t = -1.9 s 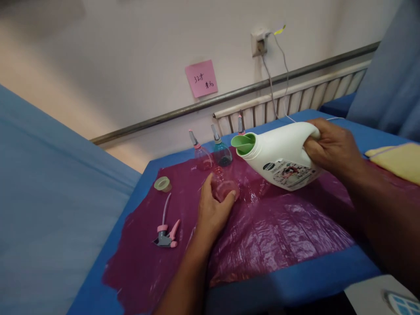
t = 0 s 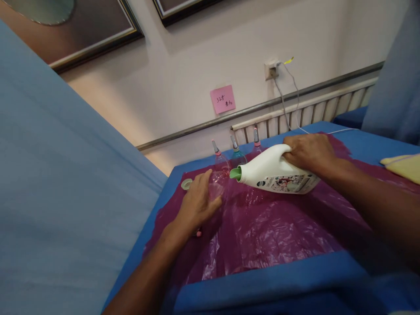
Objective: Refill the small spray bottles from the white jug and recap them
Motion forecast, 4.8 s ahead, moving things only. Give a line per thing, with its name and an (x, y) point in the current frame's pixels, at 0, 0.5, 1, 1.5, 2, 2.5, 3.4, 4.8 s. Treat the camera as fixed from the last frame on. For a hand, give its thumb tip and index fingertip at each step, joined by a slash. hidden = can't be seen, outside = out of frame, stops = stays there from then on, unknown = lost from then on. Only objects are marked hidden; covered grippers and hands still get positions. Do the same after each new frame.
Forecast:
left hand: (218, 197)/(215, 171) (215, 199)/(216, 175) (212, 199)/(216, 175) (210, 198)/(215, 174) (209, 196)/(214, 173) (208, 197)/(215, 173) stops
right hand: (285, 151)/(286, 150) (281, 152)/(285, 150) (281, 152)/(282, 150) (280, 153)/(282, 151) (279, 153)/(281, 151) (276, 154)/(279, 151) (272, 155)/(277, 151) (272, 154)/(277, 151)

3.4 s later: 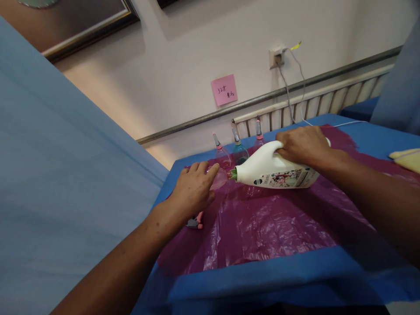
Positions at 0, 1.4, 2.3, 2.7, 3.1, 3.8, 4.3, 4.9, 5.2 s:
clear pink spray bottle body: (218, 179) (220, 176) (221, 173) (221, 173) (222, 173) (223, 171) (224, 170) (228, 163) (230, 161)
left hand: (208, 190)/(218, 167) (207, 187)/(219, 169) (208, 183)/(220, 163) (208, 182)/(220, 164) (208, 180)/(221, 163) (209, 178)/(223, 163) (210, 175)/(224, 164) (216, 166)/(227, 161) (220, 161)/(231, 158)

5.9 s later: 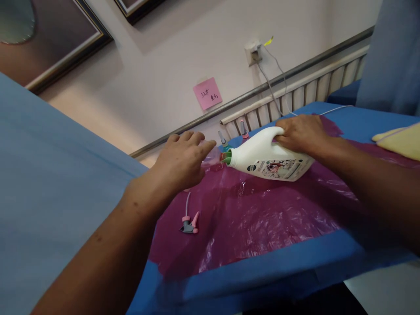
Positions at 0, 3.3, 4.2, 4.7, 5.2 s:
white jug with green spout: (271, 157) (310, 140) stops
clear pink spray bottle body: (210, 160) hidden (236, 187) stops
grey and pink trigger spray head: (189, 226) (182, 169) (221, 164) (230, 170) (228, 171)
right hand: (273, 135)/(276, 135) (180, 179)/(171, 172) (212, 171)/(219, 167) (224, 179)/(224, 172) (224, 177)/(230, 170)

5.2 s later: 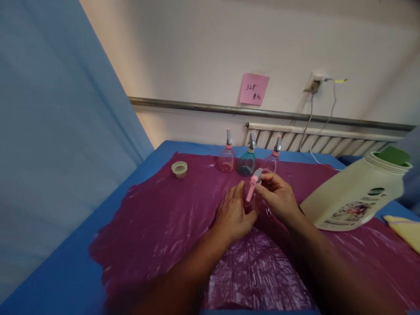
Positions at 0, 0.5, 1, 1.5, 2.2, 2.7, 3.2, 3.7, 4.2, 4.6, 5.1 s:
grey and pink trigger spray head: (255, 180) (257, 179) (259, 179) (254, 174) stops
right hand: (252, 186)/(256, 180) (247, 185)/(256, 177) (259, 179)/(251, 178) (253, 183)/(259, 183) (255, 182)/(253, 173) (252, 182)/(257, 180) (252, 183)/(258, 180) (250, 184)/(259, 177) (257, 180)/(258, 171) (263, 180)/(258, 167) (258, 183)/(253, 176)

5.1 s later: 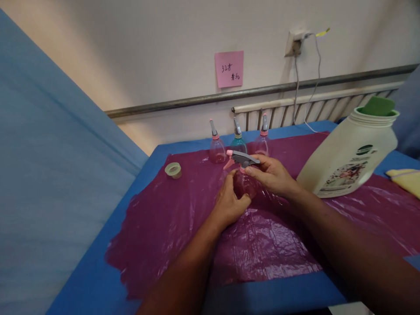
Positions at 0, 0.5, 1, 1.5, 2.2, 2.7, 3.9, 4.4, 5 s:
left hand: (247, 195)/(238, 170) (255, 196)/(235, 178) (249, 193)/(235, 178) (247, 196)/(238, 192) (246, 171)/(237, 151) (247, 170)/(237, 150) unknown
right hand: (244, 170)/(240, 163) (242, 171)/(242, 168) (244, 171)/(244, 168) (237, 169)/(249, 165) (239, 170)/(244, 162) (240, 171)/(244, 160) (249, 166)/(242, 156) (248, 167)/(244, 157) (242, 170)/(243, 167)

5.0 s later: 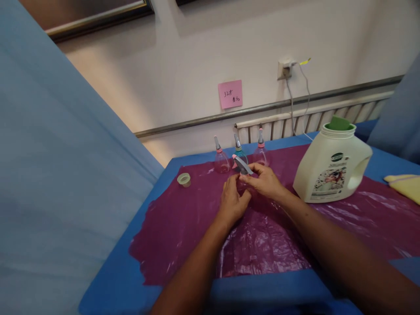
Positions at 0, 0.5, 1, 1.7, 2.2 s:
right hand: (240, 177)/(242, 175) (238, 176)/(247, 172) (237, 176)/(245, 173) (237, 176)/(245, 170) (249, 170)/(249, 165)

